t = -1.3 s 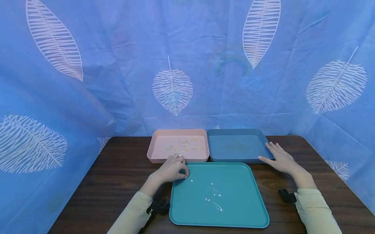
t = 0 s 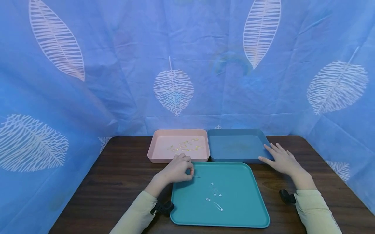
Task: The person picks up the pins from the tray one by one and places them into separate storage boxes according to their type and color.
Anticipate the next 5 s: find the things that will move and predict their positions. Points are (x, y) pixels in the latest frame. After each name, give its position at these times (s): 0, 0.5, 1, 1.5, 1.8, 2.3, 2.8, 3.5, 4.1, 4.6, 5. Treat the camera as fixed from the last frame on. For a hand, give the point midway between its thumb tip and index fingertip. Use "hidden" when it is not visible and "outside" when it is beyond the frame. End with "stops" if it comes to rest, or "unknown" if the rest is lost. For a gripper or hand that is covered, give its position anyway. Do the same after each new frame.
silver safety pin: (197, 177) (201, 170) (210, 160) (219, 150) (221, 145) (223, 141) (220, 139) (220, 140) hidden hidden hidden
left hand: (195, 176) (200, 170) (209, 159) (219, 150) (222, 145) (225, 138) (222, 135) (222, 136) (223, 139) (221, 142) (217, 150)

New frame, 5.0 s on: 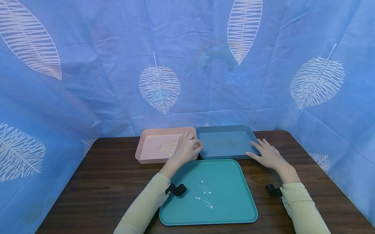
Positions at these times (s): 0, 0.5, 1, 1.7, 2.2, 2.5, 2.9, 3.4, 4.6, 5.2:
silver safety pin: (204, 184) (204, 184) (204, 184) (205, 184) (206, 183) (206, 180) (209, 171) (215, 160) (219, 144) (217, 140)
left hand: (206, 148) (207, 161) (208, 178) (206, 182) (205, 182) (205, 180) (209, 171) (215, 160) (220, 145) (220, 139)

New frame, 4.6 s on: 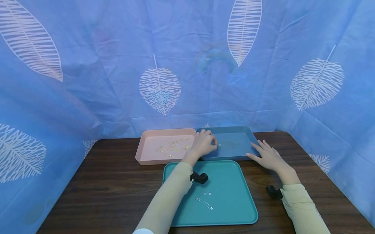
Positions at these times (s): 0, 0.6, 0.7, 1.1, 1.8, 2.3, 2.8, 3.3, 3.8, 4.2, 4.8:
left hand: (220, 146) (220, 141) (219, 140) (218, 141) (216, 140) (214, 144) (211, 155) (209, 166) (207, 183) (206, 189) (202, 188)

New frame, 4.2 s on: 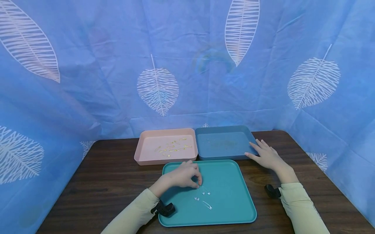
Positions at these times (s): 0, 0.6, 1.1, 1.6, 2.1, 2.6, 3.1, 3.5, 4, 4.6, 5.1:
silver safety pin: (202, 190) (202, 187) (203, 186) (205, 177) (210, 167) (217, 157) (219, 150) (219, 144) (219, 141) hidden hidden
left hand: (204, 187) (200, 186) (201, 184) (204, 177) (209, 167) (216, 157) (219, 151) (219, 145) (220, 141) stops

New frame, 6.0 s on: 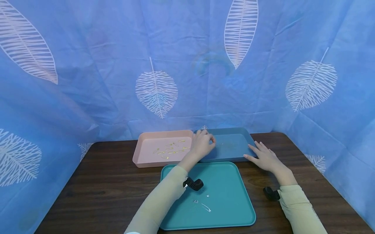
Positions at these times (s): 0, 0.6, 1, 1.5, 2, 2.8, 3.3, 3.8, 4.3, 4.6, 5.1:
silver safety pin: (205, 193) (205, 193) (205, 193) (205, 193) (205, 193) (206, 193) (211, 192) (218, 184) (225, 173) (229, 165) (232, 155)
left hand: (219, 142) (214, 151) (208, 158) (206, 172) (209, 188) (207, 192) (210, 190) (219, 183) (225, 173) (230, 165) (234, 155)

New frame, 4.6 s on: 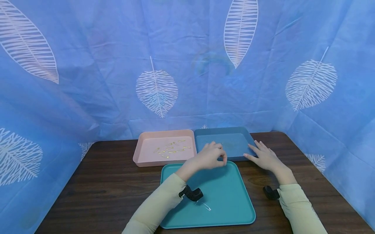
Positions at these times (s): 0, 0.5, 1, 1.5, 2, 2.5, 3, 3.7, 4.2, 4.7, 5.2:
silver safety pin: (229, 164) (232, 154) (230, 146) (224, 141) hidden hidden hidden hidden hidden hidden hidden
left hand: (230, 164) (234, 154) (231, 145) (225, 140) (222, 136) (223, 135) (223, 135) (221, 139) (215, 153) (211, 164) (203, 175)

